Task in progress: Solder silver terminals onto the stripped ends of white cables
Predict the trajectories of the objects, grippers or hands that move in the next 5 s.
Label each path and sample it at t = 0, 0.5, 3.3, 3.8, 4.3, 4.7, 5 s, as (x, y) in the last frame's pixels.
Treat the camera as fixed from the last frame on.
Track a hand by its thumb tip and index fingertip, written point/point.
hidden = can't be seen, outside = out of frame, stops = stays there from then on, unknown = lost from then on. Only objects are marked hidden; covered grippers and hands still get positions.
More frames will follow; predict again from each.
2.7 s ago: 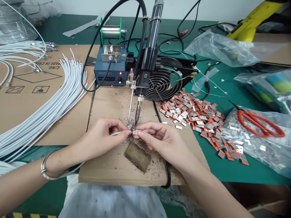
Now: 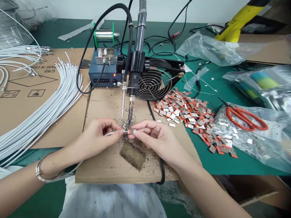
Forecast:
brown cleaning sponge: (133, 155) (133, 155) (139, 146) (132, 156) stops
white cable: hidden hidden hidden (39, 127) (108, 173) (129, 200) (130, 209)
right hand: (131, 132)/(128, 129) (131, 131)/(128, 129) (137, 145)/(134, 140) (163, 159)/(156, 145) (177, 171)/(174, 186) (141, 193)/(134, 180) (133, 208)/(137, 196)

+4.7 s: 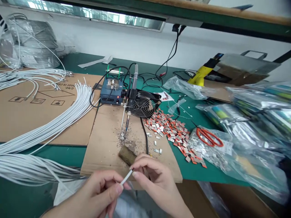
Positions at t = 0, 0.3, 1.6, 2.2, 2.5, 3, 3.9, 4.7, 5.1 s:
white cable: (124, 180) (124, 189) (116, 176) (118, 184) (119, 182) (119, 176) hidden (96, 176) (96, 159)
silver and orange USB terminal: hidden hidden hidden hidden hidden hidden hidden (160, 135) (147, 138)
left hand: (125, 181)/(125, 190) (128, 192)/(122, 197) (121, 177)/(116, 188) (118, 180)/(118, 197) (119, 178)/(115, 200) (118, 179)/(119, 189) unknown
right hand: (133, 170)/(128, 169) (127, 180)/(130, 183) (121, 175)/(119, 178) (123, 181)/(113, 183) (121, 183)/(115, 184) (121, 178)/(119, 174) (162, 131)/(159, 129) (160, 134)/(161, 133) (143, 138)/(145, 140)

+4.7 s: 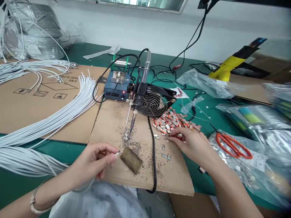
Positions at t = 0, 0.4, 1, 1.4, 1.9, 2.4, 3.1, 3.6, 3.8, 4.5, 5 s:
white cable: (93, 180) (96, 160) (98, 153) stops
silver and orange USB terminal: (169, 137) (155, 141) (133, 136) stops
left hand: (118, 154)/(116, 155) (125, 138)/(122, 140) (127, 136)/(128, 140) (128, 135)/(128, 139) (128, 135)/(128, 138) (129, 136)/(128, 140) stops
right hand: (170, 136)/(171, 135) (150, 142)/(152, 143) (130, 135)/(131, 136) (131, 135)/(132, 136) (132, 135)/(131, 137) (133, 134)/(130, 135) (131, 134)/(130, 135) (132, 135)/(130, 136) stops

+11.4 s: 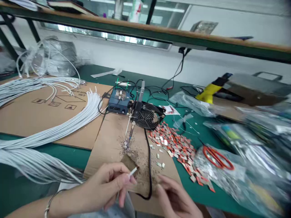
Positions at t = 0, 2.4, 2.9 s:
white cable: (132, 173) (121, 179) (122, 182)
orange-handled scissors: (215, 157) (147, 197) (139, 197)
left hand: (134, 174)/(136, 186) (122, 177)/(129, 180) (124, 181)/(132, 184)
right hand: (152, 189)/(155, 177) (153, 211)/(148, 193) (149, 210)/(144, 197)

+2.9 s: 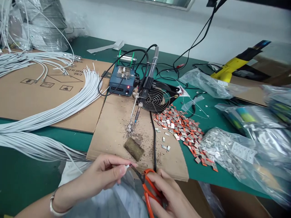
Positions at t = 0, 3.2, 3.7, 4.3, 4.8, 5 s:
white cable: (127, 167) (121, 170) (127, 175) (128, 194) (130, 179) (130, 177)
orange-handled scissors: (148, 188) (239, 146) (254, 155) stops
left hand: (129, 167)/(137, 167) (128, 172)/(125, 177) (128, 173)/(126, 182) (133, 192)/(125, 204) (133, 178)/(125, 184) (137, 181)/(123, 184)
right hand: (155, 192)/(148, 178) (234, 141)/(244, 141) (132, 173)/(125, 174) (133, 193)/(126, 195) (134, 176)/(131, 181) (132, 177)/(135, 183)

